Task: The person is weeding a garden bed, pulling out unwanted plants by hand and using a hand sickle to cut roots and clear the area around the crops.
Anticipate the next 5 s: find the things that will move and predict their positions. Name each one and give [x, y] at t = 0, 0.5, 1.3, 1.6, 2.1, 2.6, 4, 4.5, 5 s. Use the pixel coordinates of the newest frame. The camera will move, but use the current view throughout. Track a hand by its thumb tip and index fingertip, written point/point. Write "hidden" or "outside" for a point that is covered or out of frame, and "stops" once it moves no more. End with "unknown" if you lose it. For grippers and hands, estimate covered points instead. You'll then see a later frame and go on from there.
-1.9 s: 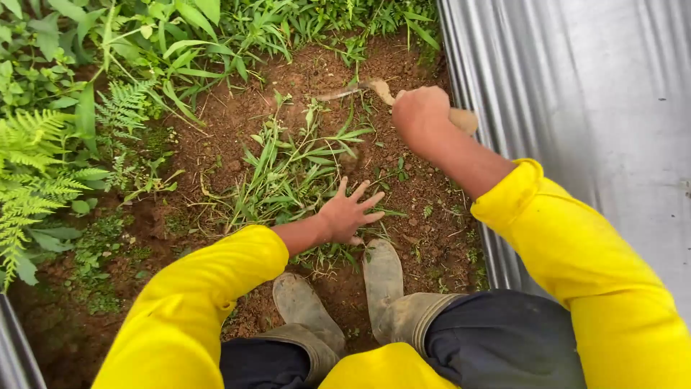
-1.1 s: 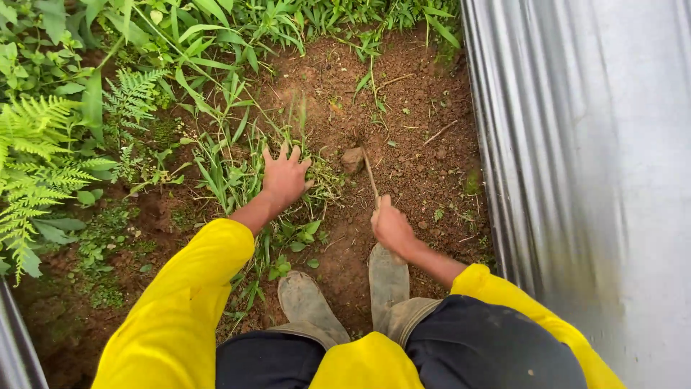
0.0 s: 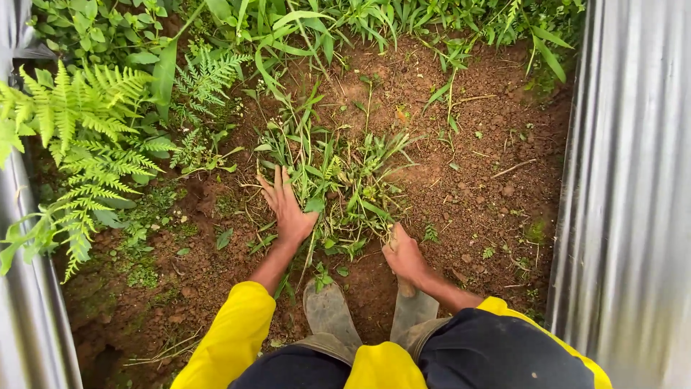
hand sickle with wooden handle: [391, 232] [380, 232] [376, 234] [384, 251] [397, 229] [414, 211] [418, 209] [443, 203] [432, 208]
bunch of cut weeds: [335, 184] [324, 177] [327, 186] [340, 195] [346, 181] [346, 181] [375, 171] [379, 174] [373, 175]
left hand: [316, 202]/[283, 166] [329, 194]/[275, 151] [309, 211]/[294, 162] [308, 222]/[307, 171] [332, 203]/[298, 172] [329, 197]/[296, 175] [382, 209]/[356, 178] [374, 199]/[348, 159] [373, 214]/[344, 173]
right hand: [387, 250]/[394, 228] [374, 254]/[380, 233] [379, 252]/[368, 227] [382, 267]/[372, 243] [392, 239]/[396, 238] [408, 231]/[411, 223] [409, 233]/[415, 225] [437, 232]/[441, 230] [428, 242]/[433, 229]

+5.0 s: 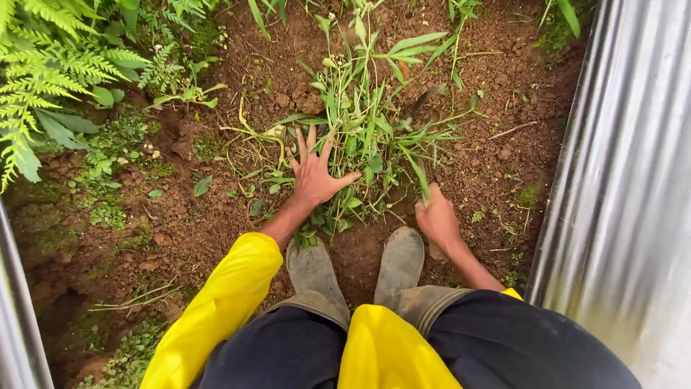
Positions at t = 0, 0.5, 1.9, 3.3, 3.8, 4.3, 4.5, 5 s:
hand sickle with wooden handle: [422, 173] [393, 207] [424, 156] [464, 76] [408, 144] [460, 95] [426, 142] [414, 207]
bunch of cut weeds: [365, 130] [361, 131] [362, 117] [395, 103] [380, 144] [379, 170] [368, 164] [357, 174]
left hand: [361, 174]/[334, 129] [364, 179]/[334, 136] [340, 211]/[358, 171] [325, 172]/[366, 133] [380, 206]/[359, 147] [352, 215]/[346, 163] [343, 209]/[328, 161] [328, 209]/[303, 160]
right hand: [415, 207]/[422, 195] [387, 217]/[386, 212] [422, 188]/[424, 180] [456, 132]/[457, 125] [427, 175]/[420, 164] [466, 148]/[471, 144] [437, 192]/[439, 186] [405, 226]/[405, 217]

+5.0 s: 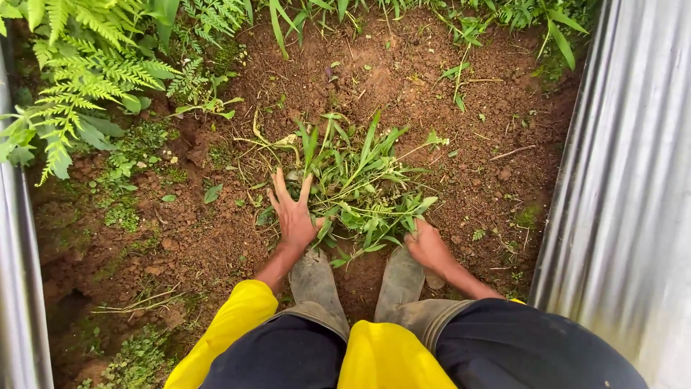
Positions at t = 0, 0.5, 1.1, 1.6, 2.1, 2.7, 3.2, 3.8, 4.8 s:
hand sickle with wooden handle: [416, 224] [416, 233] [416, 245] [466, 221] outside outside hidden hidden hidden
bunch of cut weeds: [362, 189] [357, 189] [395, 172] [462, 78] outside hidden hidden hidden hidden
left hand: [333, 222]/[310, 173] [337, 224]/[317, 182] [370, 158]/[337, 156] [412, 44]/[422, 9] unknown
right hand: [407, 242]/[406, 234] [377, 246]/[378, 248] [396, 239]/[411, 247] [452, 187]/[460, 208] outside/[544, 373] outside unknown

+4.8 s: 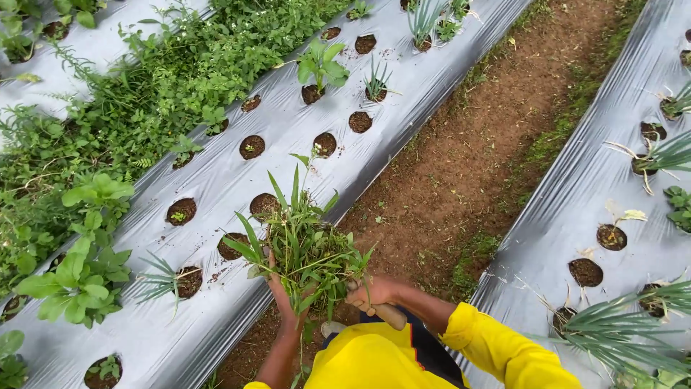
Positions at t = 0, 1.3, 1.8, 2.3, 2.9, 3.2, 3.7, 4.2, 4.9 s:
hand sickle with wooden handle: [380, 309] [482, 236] [509, 174] [532, 118] [564, 103] [576, 100] [612, 55] [639, 16] outside
bunch of cut weeds: [311, 251] [454, 167] [490, 110] [524, 58] [557, 39] [578, 32] [608, 5] outside outside
left hand: [318, 281]/[269, 256] [417, 155]/[419, 150] [460, 99]/[446, 111] [503, 32]/[497, 41] [561, 27]/[539, 11] [592, 2]/outside outside outside outside
right hand: [362, 290]/[355, 289] [457, 216]/[473, 221] [486, 155]/[504, 159] [511, 100]/[528, 103] [564, 90]/[561, 79] [572, 86]/[570, 76] [598, 37]/[600, 40] [634, 2]/[631, 1] outside

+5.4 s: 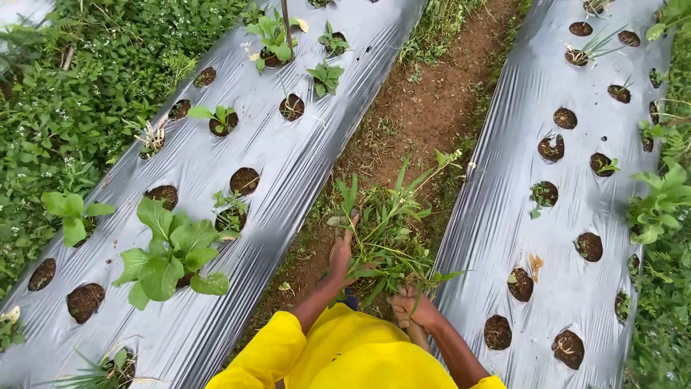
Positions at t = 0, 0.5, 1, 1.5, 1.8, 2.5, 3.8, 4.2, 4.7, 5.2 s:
hand sickle with wooden handle: [416, 332] [429, 235] [466, 148] [507, 105] [519, 83] [506, 61] outside outside outside outside
bunch of cut weeds: [391, 238] [403, 158] [430, 96] [469, 54] [483, 39] outside outside outside outside outside
left hand: [349, 232]/[355, 238] [366, 142]/[365, 147] [406, 82]/[388, 94] [444, 35]/[443, 35] [458, 23]/[448, 40] outside outside outside outside outside
right hand: [386, 300]/[405, 306] [400, 208]/[420, 210] [441, 134]/[456, 135] [478, 90]/[493, 90] [491, 69]/[507, 68] [504, 46]/[496, 42] outside outside outside outside

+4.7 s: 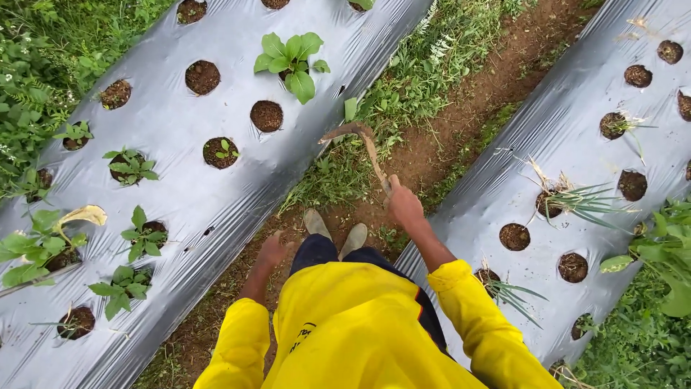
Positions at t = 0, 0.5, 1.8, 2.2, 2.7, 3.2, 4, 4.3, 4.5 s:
hand sickle with wooden handle: [373, 155] [369, 191] [303, 188] [278, 199] [276, 197] [265, 198] [206, 252] [209, 255] [221, 242]
left hand: [296, 241]/[284, 231] [285, 239]/[278, 234] [252, 198]/[237, 171] [248, 194]/[250, 192] [248, 188]/[250, 196] [246, 187]/[244, 197] [180, 253]/[180, 272] [182, 256]/[188, 272] [188, 242]/[196, 255]
right hand: [388, 201]/[393, 180] [377, 215]/[382, 200] [336, 210]/[331, 191] [327, 206]/[316, 197] [319, 201]/[319, 190] [307, 203]/[309, 194] [243, 230]/[247, 220] [245, 234]/[250, 221] [260, 226]/[266, 214]

